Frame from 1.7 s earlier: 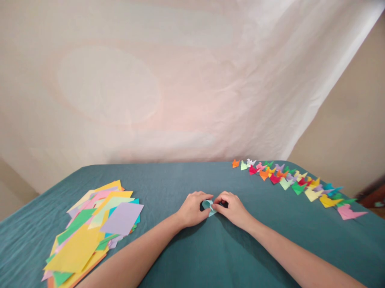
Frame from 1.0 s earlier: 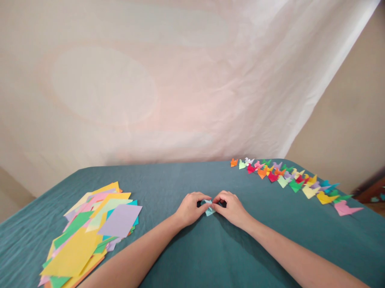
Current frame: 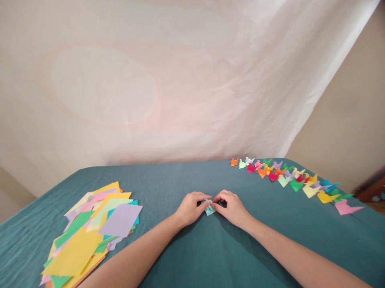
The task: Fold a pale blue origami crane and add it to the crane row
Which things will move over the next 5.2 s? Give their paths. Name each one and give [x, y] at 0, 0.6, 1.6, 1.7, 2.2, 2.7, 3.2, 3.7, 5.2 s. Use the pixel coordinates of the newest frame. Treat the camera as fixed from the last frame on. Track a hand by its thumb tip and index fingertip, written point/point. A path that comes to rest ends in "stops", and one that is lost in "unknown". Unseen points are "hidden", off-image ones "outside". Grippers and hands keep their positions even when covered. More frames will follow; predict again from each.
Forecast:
left hand: [210, 202]/[215, 200] [211, 202]/[216, 201] [211, 208]/[216, 201] [210, 208]/[216, 201] [210, 207]/[215, 201] [210, 209]/[215, 205] [211, 208]/[214, 206] [210, 211]/[213, 209] [201, 213]/[215, 209]
right hand: [212, 204]/[214, 205] [213, 204]/[213, 203] [213, 203]/[211, 203] [213, 203]/[211, 203] [214, 205]/[212, 205] [215, 206]/[213, 207] [215, 206]/[213, 207] [217, 206]/[213, 208] [217, 208]/[212, 214]

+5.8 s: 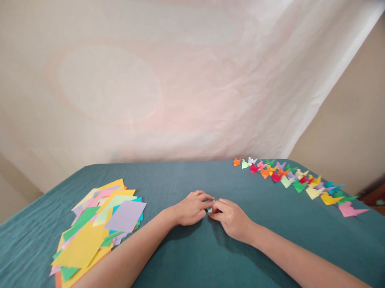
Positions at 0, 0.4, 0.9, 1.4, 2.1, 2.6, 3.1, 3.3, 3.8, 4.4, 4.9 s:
left hand: [205, 212]/[217, 210] [205, 212]/[218, 207] [205, 212]/[219, 206] [206, 213]/[219, 206] [209, 214]/[215, 199] [205, 202]/[211, 200] [206, 200]/[209, 198] [206, 201]/[210, 198] [206, 200]/[211, 200] stops
right hand: [213, 216]/[210, 220] [222, 204]/[216, 211] [220, 205]/[218, 210] [222, 205]/[216, 207] [217, 207]/[212, 206] [218, 205]/[213, 205] [216, 202]/[211, 206] stops

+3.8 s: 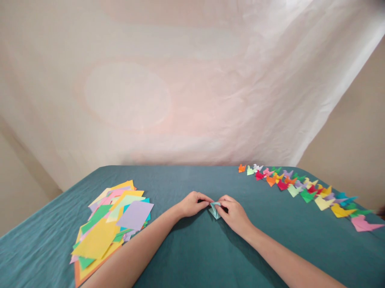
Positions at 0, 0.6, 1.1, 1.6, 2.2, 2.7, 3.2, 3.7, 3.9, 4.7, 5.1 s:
left hand: [210, 203]/[216, 204] [213, 203]/[215, 204] [213, 204]/[216, 206] [214, 209]/[216, 210] [216, 207]/[215, 206] [217, 210]/[215, 204] [214, 209]/[215, 204] stops

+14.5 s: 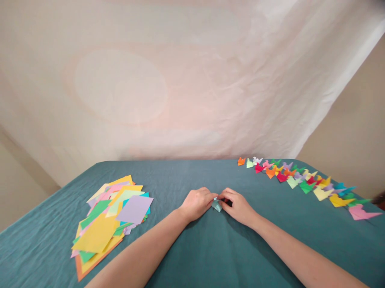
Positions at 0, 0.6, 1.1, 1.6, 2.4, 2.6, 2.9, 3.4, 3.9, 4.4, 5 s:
left hand: [215, 201]/[218, 198] [215, 201]/[216, 202] [215, 201]/[213, 203] [214, 202]/[214, 203] [206, 203]/[217, 203] [204, 200]/[218, 202] [205, 200]/[217, 203] [206, 202]/[217, 202] [207, 202]/[217, 202] [217, 212]/[219, 209] [209, 217]/[223, 212]
right hand: [221, 202]/[217, 202] [221, 202]/[217, 202] [218, 206]/[216, 202] [218, 203]/[217, 206] [223, 204]/[216, 206] [226, 204]/[213, 204] [223, 204]/[212, 206] [225, 208]/[214, 212] [229, 214]/[217, 217] [231, 213]/[220, 217] [236, 216]/[218, 220]

